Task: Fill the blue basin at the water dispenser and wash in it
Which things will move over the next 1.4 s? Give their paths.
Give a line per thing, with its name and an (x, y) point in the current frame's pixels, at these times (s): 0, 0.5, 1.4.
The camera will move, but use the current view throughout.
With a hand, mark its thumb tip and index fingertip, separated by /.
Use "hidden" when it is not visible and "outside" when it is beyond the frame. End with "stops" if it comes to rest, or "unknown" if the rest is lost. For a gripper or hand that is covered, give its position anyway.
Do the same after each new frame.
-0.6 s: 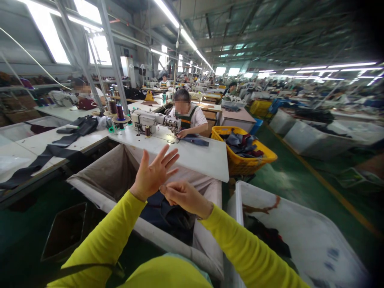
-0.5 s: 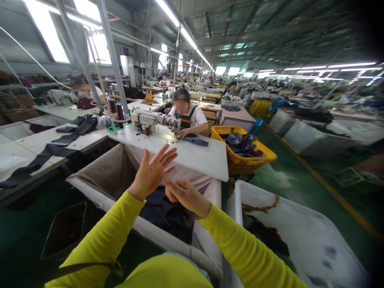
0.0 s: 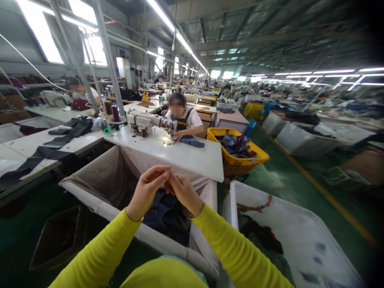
left hand: (169, 175)/(171, 170) (167, 170)/(167, 175) (164, 172)/(161, 178)
right hand: (168, 170)/(168, 191) (164, 173)/(166, 192) (162, 176)/(164, 190)

